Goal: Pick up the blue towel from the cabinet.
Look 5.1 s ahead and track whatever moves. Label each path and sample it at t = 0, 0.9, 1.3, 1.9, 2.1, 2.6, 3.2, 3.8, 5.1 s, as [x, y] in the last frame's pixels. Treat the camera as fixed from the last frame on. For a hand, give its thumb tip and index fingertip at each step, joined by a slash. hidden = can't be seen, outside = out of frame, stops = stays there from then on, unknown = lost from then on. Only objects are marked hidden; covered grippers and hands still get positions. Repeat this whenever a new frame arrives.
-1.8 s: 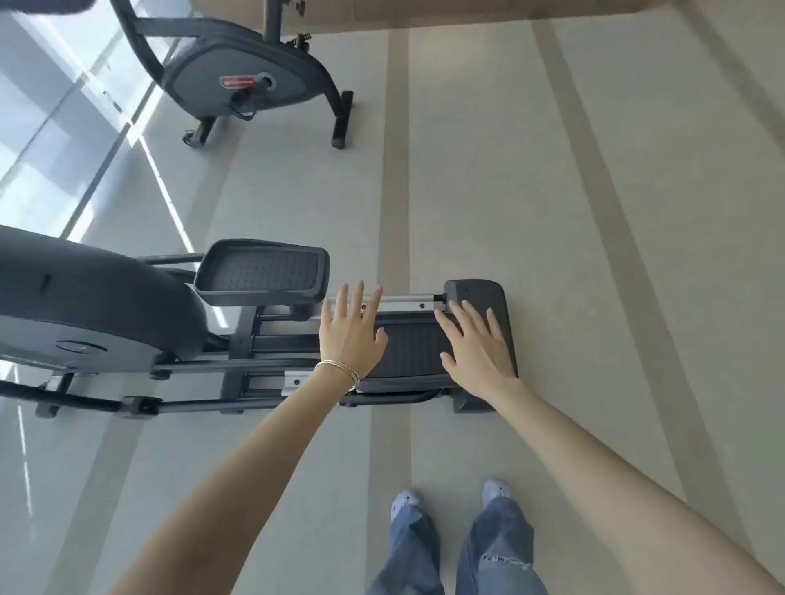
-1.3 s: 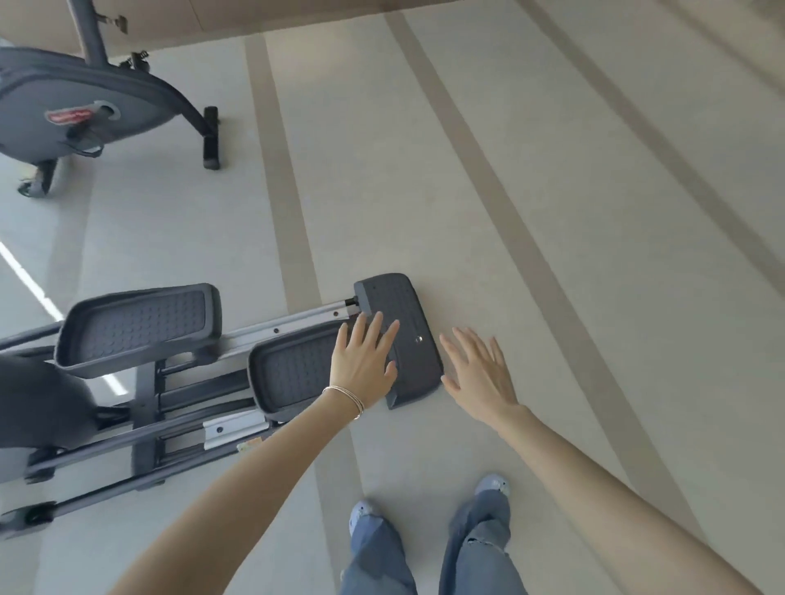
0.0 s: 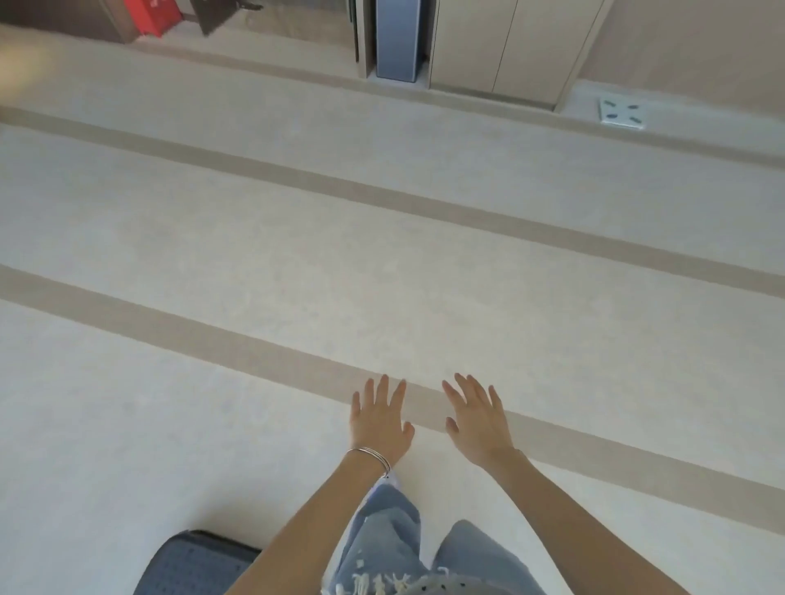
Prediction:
left hand: [408, 416]/[400, 374] [416, 249]/[413, 224] [423, 192]/[421, 172] [408, 121]/[409, 111] [414, 120]/[414, 112] [471, 76]/[470, 68] [482, 44]/[481, 39] [492, 15]/[491, 11] outside
right hand: [449, 411]/[446, 375] [448, 252]/[447, 231] [455, 204]/[456, 185] [427, 133]/[429, 119] [435, 128]/[437, 119] [489, 80]/[489, 71] [501, 52]/[502, 46] [509, 19]/[508, 14] outside

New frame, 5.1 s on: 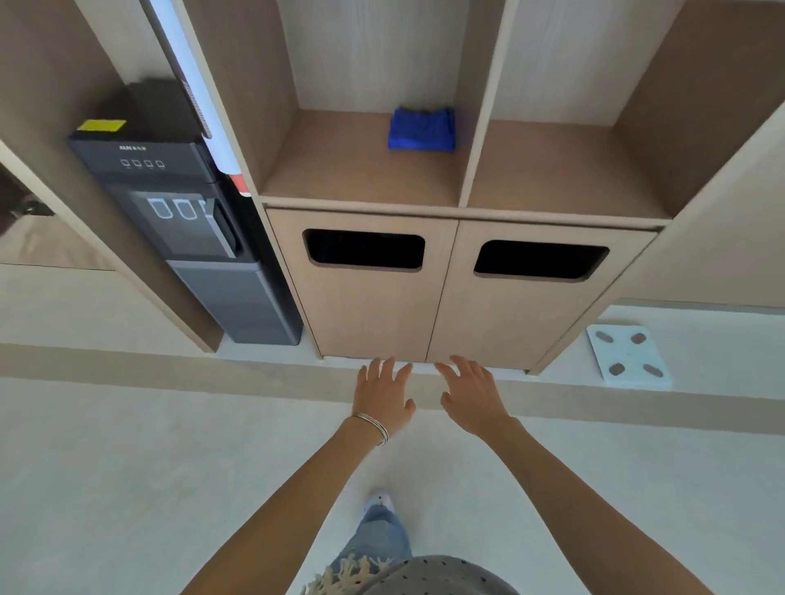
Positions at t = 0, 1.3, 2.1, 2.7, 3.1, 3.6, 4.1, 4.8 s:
blue towel: [422, 129] [422, 129] [422, 129] [422, 139] [413, 170] [409, 187] [407, 189] [368, 218]
left hand: [410, 394]/[408, 358] [390, 202]/[386, 178] [376, 177]/[375, 155] [374, 176]/[372, 153] [372, 184]/[376, 161] [375, 202]/[383, 181] [376, 216]/[382, 193] [355, 235]/[354, 225]
right hand: [444, 388]/[437, 357] [410, 195]/[405, 175] [425, 155]/[419, 135] [426, 167]/[415, 147] [406, 197]/[402, 188] [397, 204]/[402, 187] [414, 209]/[403, 191] [381, 234]/[364, 213]

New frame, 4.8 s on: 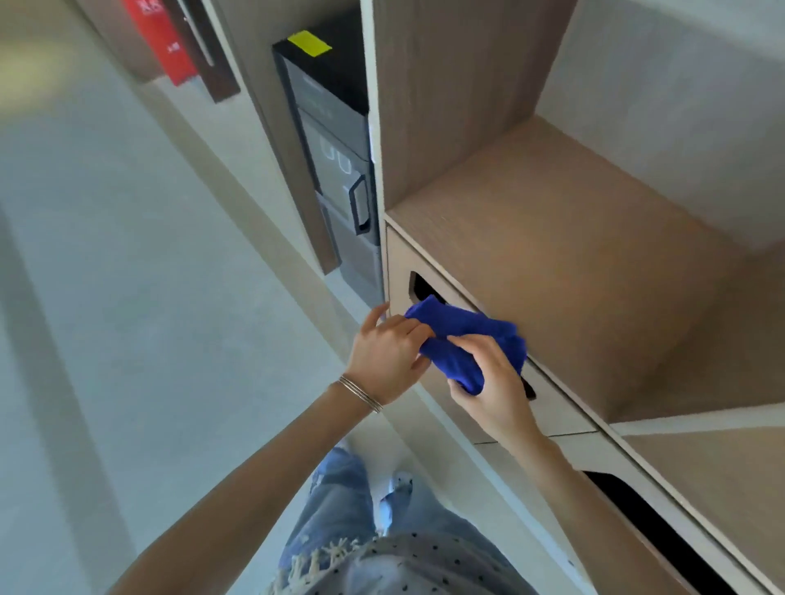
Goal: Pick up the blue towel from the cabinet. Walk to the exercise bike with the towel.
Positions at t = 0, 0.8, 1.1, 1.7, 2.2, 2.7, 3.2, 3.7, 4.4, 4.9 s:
blue towel: [464, 339] [68, 552] outside outside outside outside outside outside outside outside
left hand: [416, 360]/[425, 349] [23, 575]/[31, 560] outside outside outside outside outside outside outside outside
right hand: [453, 381]/[453, 340] [100, 522]/[61, 521] outside outside outside outside outside outside outside outside

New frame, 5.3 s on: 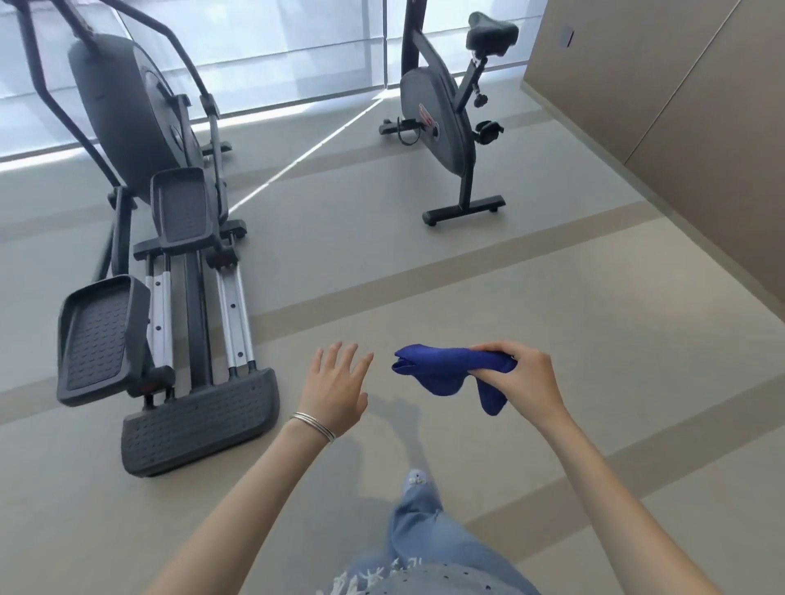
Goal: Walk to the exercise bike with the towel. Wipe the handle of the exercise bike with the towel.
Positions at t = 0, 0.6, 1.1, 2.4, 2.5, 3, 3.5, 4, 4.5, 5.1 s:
blue towel: [453, 369] [446, 221] [422, 122] outside outside outside outside outside outside outside
left hand: [365, 387]/[368, 345] [381, 238]/[387, 206] [371, 142]/[379, 117] [387, 4]/outside outside outside outside outside outside outside
right hand: [472, 368]/[468, 356] [473, 210]/[464, 196] [443, 115]/[436, 101] outside outside outside outside outside outside outside

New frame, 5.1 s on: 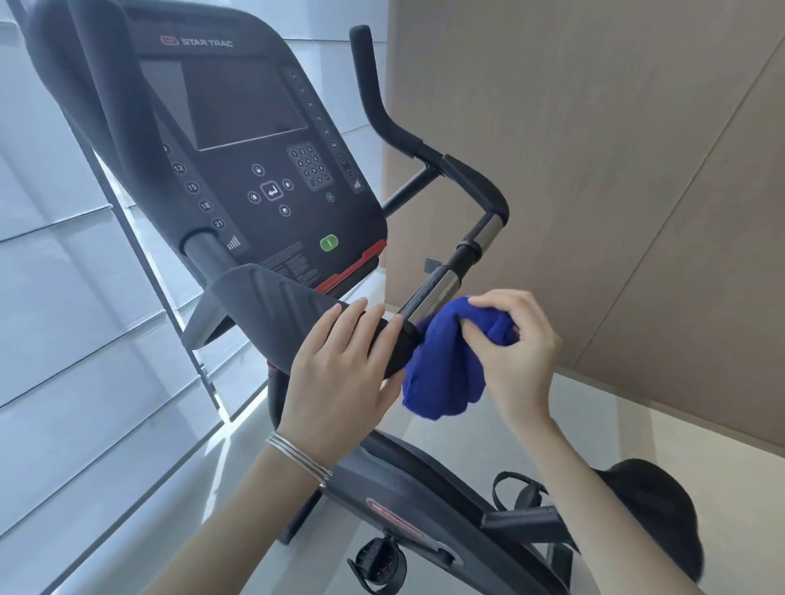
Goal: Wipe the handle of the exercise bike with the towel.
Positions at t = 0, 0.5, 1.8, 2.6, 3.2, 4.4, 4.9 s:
blue towel: [450, 357] [436, 336] [452, 348] [469, 308] [456, 315] [428, 391] [432, 370]
left hand: [398, 353]/[387, 317] [398, 361]/[386, 321] [394, 359]/[374, 329] [391, 361]/[374, 330] [398, 361]/[381, 327] stops
right hand: [460, 320]/[472, 306] [446, 298]/[444, 281] [454, 317]/[444, 288] [464, 279]/[433, 266] [453, 297]/[429, 280] [413, 389]/[422, 358] [418, 356]/[430, 335]

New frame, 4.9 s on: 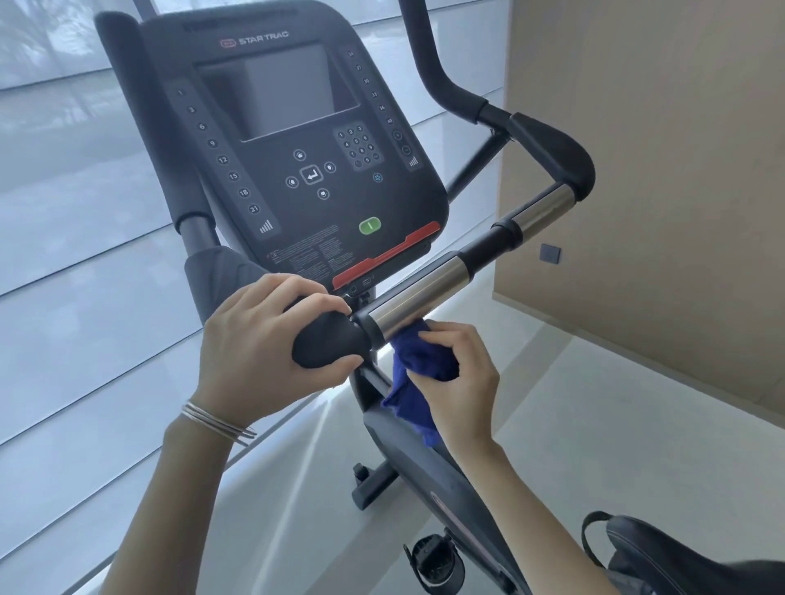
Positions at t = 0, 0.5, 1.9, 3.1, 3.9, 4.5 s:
blue towel: [418, 374] [500, 322] [398, 316] [407, 270] [383, 320] [501, 509]
left hand: [355, 344]/[342, 315] [358, 358]/[347, 320] [223, 287]/[268, 277] [223, 274]/[236, 262] [234, 276]/[220, 259] [343, 346]/[370, 308]
right hand: [404, 355]/[423, 334] [494, 313]/[503, 287] [421, 288]/[385, 275] [401, 290]/[376, 305] [411, 330]/[368, 295] [558, 488]/[501, 394]

